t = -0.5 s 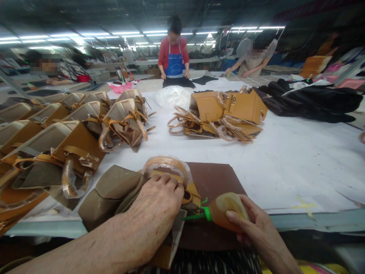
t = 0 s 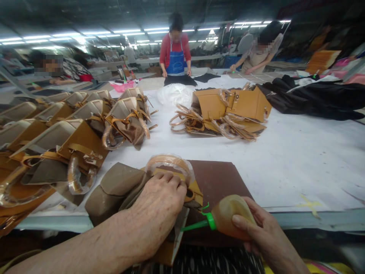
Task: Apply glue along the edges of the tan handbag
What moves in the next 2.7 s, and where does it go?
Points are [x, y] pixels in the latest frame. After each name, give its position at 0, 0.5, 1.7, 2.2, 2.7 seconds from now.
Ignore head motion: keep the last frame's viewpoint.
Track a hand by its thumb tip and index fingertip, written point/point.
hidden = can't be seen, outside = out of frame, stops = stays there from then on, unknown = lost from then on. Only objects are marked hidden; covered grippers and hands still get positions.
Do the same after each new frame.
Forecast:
glue squeeze bottle with green nozzle: [230, 216] [228, 218] [232, 232] hidden hidden
left hand: [167, 200]/[181, 187] [168, 202]/[180, 188] [168, 204]/[179, 190] [168, 208]/[181, 188] [169, 201]/[181, 188]
right hand: [231, 212]/[231, 205] [229, 213]/[230, 207] [235, 225]/[230, 218] unknown

